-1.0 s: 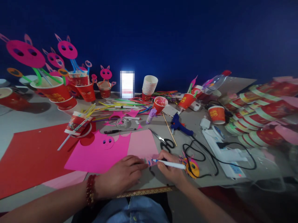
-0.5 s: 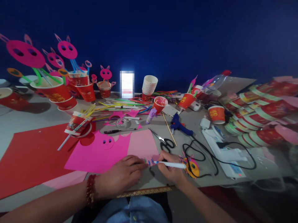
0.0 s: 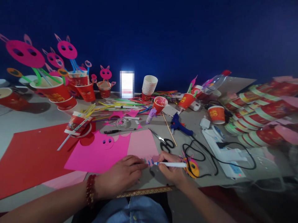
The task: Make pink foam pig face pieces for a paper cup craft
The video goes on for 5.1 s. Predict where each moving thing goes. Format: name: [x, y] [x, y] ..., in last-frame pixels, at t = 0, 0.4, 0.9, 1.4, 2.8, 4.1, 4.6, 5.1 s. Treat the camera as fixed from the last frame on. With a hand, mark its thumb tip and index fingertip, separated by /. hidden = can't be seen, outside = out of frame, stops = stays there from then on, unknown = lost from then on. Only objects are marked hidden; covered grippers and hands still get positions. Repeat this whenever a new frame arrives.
white marker with blue band: [171, 164] [170, 164] [171, 164] [170, 164] [153, 180] [124, 174] [131, 176] [131, 169]
left hand: [140, 180]/[142, 178] [140, 180]/[143, 177] [141, 180]/[142, 179] [140, 180]/[141, 178] [135, 189]/[142, 173] [112, 158]/[114, 168] [118, 154]/[126, 164] [122, 140]/[128, 155]
right hand: [161, 161]/[162, 167] [160, 161]/[161, 165] [160, 161]/[161, 166] [160, 161]/[161, 167] [139, 181]/[139, 182] [121, 173]/[129, 174] [127, 177]/[136, 176] [128, 171]/[135, 173]

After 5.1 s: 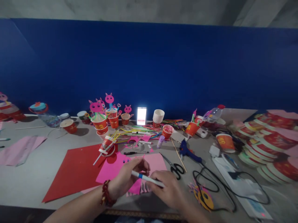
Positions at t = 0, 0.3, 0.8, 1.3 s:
white marker with blue band: [148, 179] [149, 181] [135, 137] hidden
magenta foam sheet: [113, 172] [113, 172] [113, 172] [122, 171]
left hand: [143, 156]/[146, 168] [142, 161]/[149, 171] [133, 138]/[133, 139] [139, 168]/[142, 165]
right hand: [146, 181]/[150, 186] [146, 182]/[151, 188] [172, 166]/[172, 164] [179, 172]/[178, 171]

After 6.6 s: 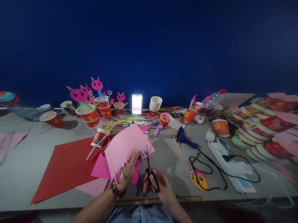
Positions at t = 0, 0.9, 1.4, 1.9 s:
right hand: [148, 174]/[149, 183] [150, 177]/[151, 183] stops

